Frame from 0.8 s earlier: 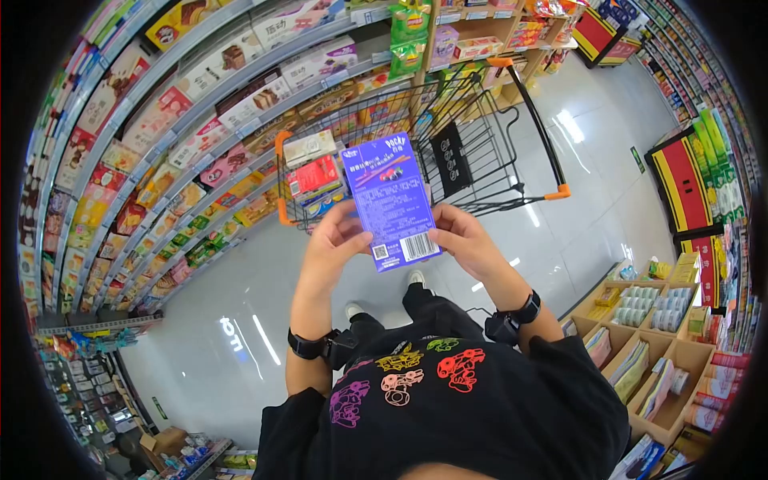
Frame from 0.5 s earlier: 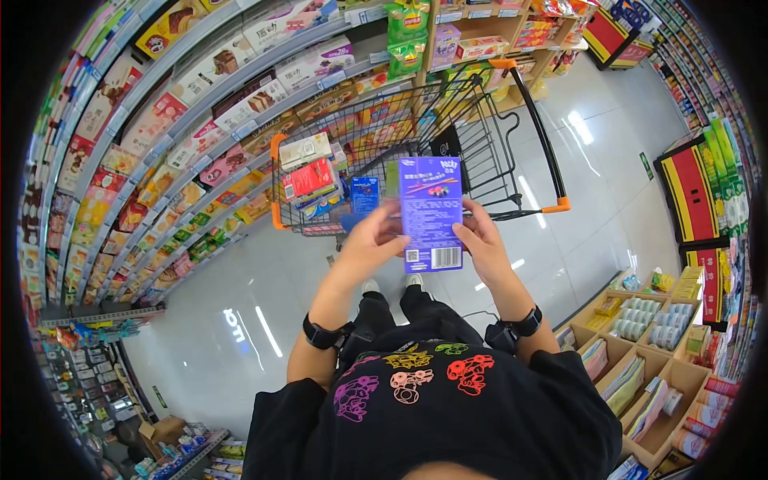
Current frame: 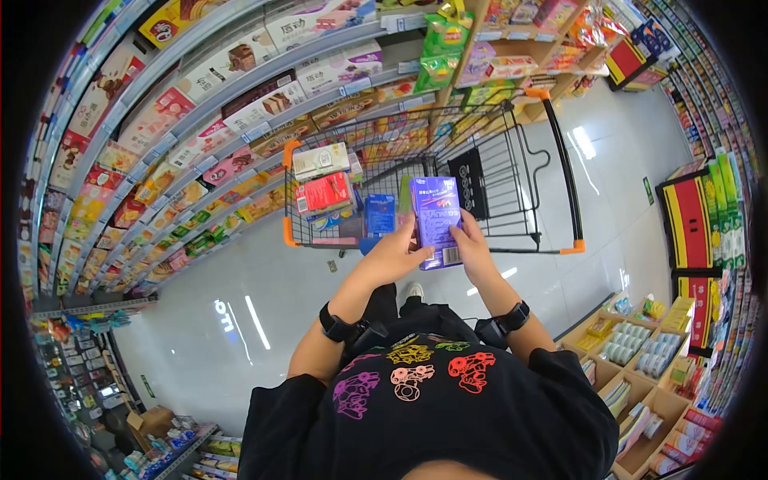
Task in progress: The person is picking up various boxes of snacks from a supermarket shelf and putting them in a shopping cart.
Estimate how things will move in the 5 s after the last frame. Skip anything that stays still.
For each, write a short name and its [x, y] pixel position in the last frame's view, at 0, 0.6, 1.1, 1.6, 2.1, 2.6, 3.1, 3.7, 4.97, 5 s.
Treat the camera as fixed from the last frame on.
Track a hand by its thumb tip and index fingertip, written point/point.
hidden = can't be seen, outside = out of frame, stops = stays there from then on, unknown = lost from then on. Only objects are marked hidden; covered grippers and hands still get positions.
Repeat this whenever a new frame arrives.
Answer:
purple Pocky box: [437, 222] [430, 202] [428, 218] [433, 224] stops
left hand: [429, 249]/[420, 207] [427, 205]/[424, 197] [426, 214]/[417, 214] [434, 218]/[428, 216] [403, 196]/[407, 202] [209, 255]/[206, 249] [93, 191]/[88, 181] unknown
right hand: [451, 228]/[452, 209] [436, 199]/[440, 192] [428, 208]/[423, 210] [435, 216]/[427, 226] [426, 192]/[421, 196] [215, 232]/[214, 232] [91, 111]/[92, 106] unknown

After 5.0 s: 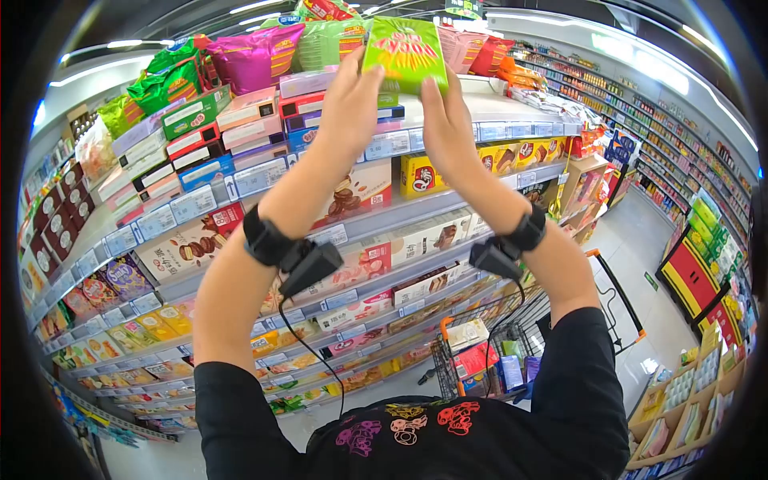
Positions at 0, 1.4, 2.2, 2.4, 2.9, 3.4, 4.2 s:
green Pocky box: [404, 55] [478, 449] [566, 463] [608, 426] [617, 388] [580, 340] [537, 366]
left hand: [377, 67]/[374, 52] outside/[460, 455] outside/[554, 467] [605, 440]/[595, 426] [625, 393]/[612, 382] [584, 342]/[582, 343] [533, 359]/[526, 364]
right hand: [428, 82]/[435, 63] [522, 429]/[517, 413] [588, 471]/[587, 446] [625, 434]/[624, 412] [632, 392]/[627, 376] [586, 352]/[587, 330] [539, 363]/[539, 363]

